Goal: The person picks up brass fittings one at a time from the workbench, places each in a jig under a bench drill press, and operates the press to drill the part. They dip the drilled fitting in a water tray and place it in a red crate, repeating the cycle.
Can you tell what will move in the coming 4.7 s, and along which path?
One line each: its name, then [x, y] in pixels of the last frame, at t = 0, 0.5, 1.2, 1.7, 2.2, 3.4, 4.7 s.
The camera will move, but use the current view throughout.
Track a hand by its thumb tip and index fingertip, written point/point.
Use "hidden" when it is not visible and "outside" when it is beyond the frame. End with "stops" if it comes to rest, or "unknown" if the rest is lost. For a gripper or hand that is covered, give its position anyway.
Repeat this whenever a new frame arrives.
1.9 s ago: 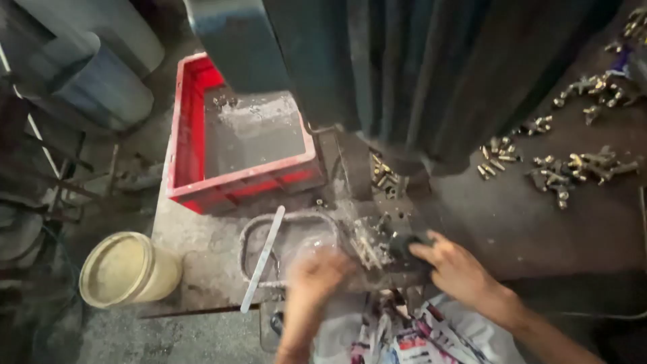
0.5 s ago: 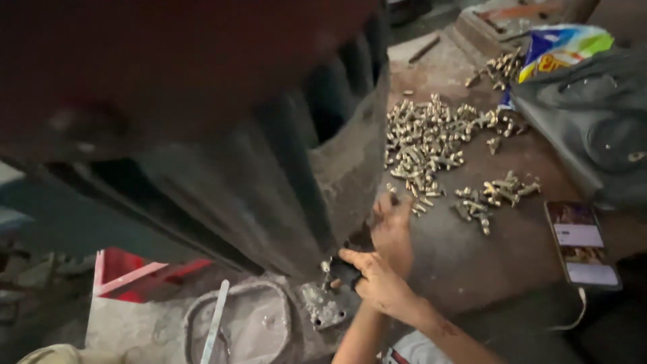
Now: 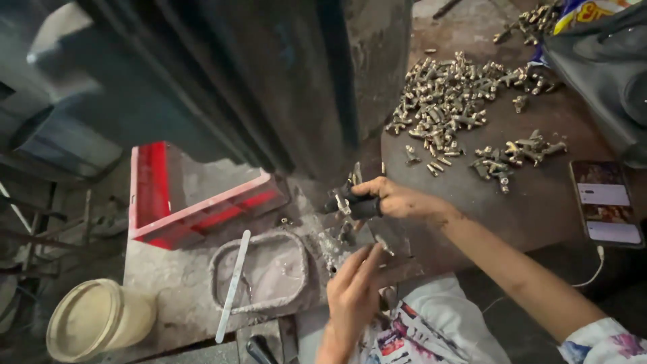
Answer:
brass valve fitting: [343, 205] [342, 203] [340, 206] [344, 202] [356, 200] [345, 202] [352, 209]
brass valve fitting: [384, 246] [369, 245] [355, 243] stops
small brass pin: hidden hidden hidden [261, 268] [285, 258] hidden [314, 237]
left hand: [372, 263]/[366, 242] [379, 249]/[378, 232] [403, 198]/[403, 182] [266, 272]/[265, 261] [282, 265]/[280, 258] [338, 236]/[335, 229] [323, 249]/[309, 231]
right hand: [360, 215]/[345, 211] [364, 218]/[355, 199] [366, 222]/[350, 198] [372, 231]/[365, 206] [369, 225]/[353, 213] [366, 225]/[349, 219] [369, 224]/[357, 213]

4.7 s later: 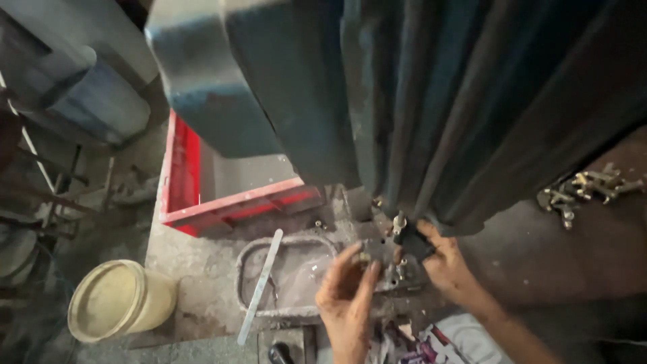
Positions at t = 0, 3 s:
right hand: [415, 243]/[404, 230] outside/[432, 359]

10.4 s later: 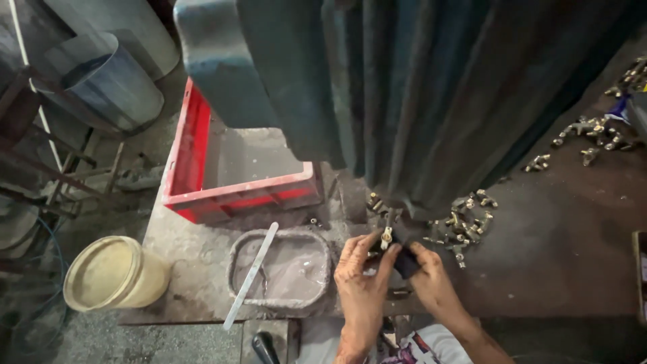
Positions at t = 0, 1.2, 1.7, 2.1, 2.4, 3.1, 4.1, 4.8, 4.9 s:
brass valve fitting: [386, 239] [391, 219] [390, 219] [384, 218] [392, 209] [395, 216] [389, 219] [387, 223] [388, 225]
brass valve fitting: hidden [418, 303] [374, 255] [379, 269] stops
small brass pin: hidden hidden hidden hidden hidden [307, 262] hidden [353, 271] [353, 285]
left hand: [394, 250]/[382, 233] [425, 309]/[417, 287] [381, 282]/[371, 255] [431, 258]/[432, 253] [440, 315]/[445, 283] [305, 264]/[307, 258] [365, 286]/[355, 281] [354, 280]/[348, 272] [355, 299]/[345, 282]
right hand: [403, 260]/[399, 251] [405, 234]/[388, 226] [412, 234]/[389, 220] [412, 240]/[388, 224] [421, 241]/[404, 222] [404, 251]/[392, 239] [409, 260]/[399, 241] [409, 256]/[405, 238] [409, 258]/[397, 245]

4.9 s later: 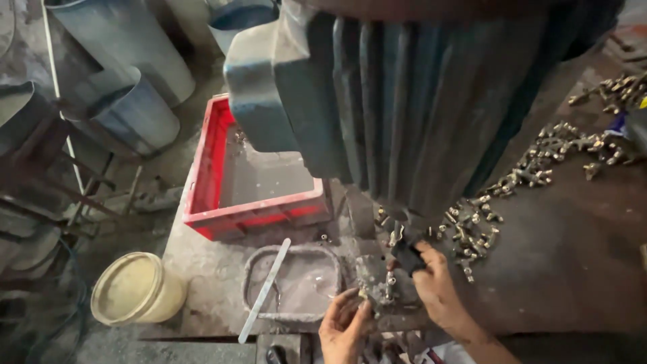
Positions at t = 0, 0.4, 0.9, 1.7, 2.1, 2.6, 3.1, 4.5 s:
brass valve fitting: [390, 283] [390, 283] [389, 276] [388, 265] [399, 231] stops
brass valve fitting: hidden hidden hidden hidden hidden hidden [441, 322] [383, 273]
left hand: [365, 307]/[355, 291] [367, 312]/[357, 293] [388, 243]/[387, 222] [324, 271]/[322, 249] [400, 243]/[394, 222] [444, 249]/[444, 220] [443, 323]/[438, 313] [365, 307]/[368, 294]
right hand: [416, 267]/[404, 254] [415, 265]/[407, 250] [413, 259]/[407, 242] [425, 287]/[403, 270] [413, 255]/[402, 239] [422, 262]/[419, 236] [414, 236]/[402, 235] [421, 257]/[405, 245]

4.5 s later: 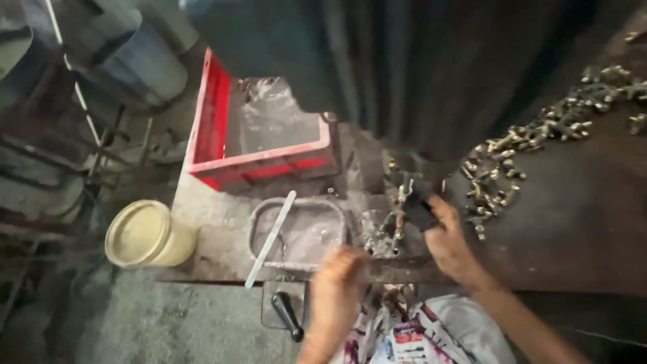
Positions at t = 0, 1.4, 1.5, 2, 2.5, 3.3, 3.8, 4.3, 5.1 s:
brass valve fitting: [403, 194] [390, 192] [389, 190] [394, 194] [391, 196] hidden hidden hidden hidden
brass valve fitting: [397, 240] [397, 240] [397, 240] [397, 240] [397, 240] [397, 240] [389, 197] [393, 196] [400, 193]
small brass pin: hidden hidden hidden [359, 224] [343, 206] hidden hidden hidden hidden
left hand: [359, 270]/[363, 258] [380, 259]/[374, 254] [363, 251]/[360, 239] [362, 235]/[358, 222] [352, 219]/[338, 192] [327, 254]/[331, 245] [389, 214]/[383, 193] [444, 263]/[455, 246] [398, 262]/[415, 234]
right hand: [422, 224]/[407, 211] [405, 222]/[390, 210] [408, 223]/[402, 199] [405, 223]/[390, 208] [402, 221]/[390, 214] [424, 269]/[402, 248] [401, 222]/[397, 216] [404, 230]/[410, 209] [409, 204]/[397, 192]

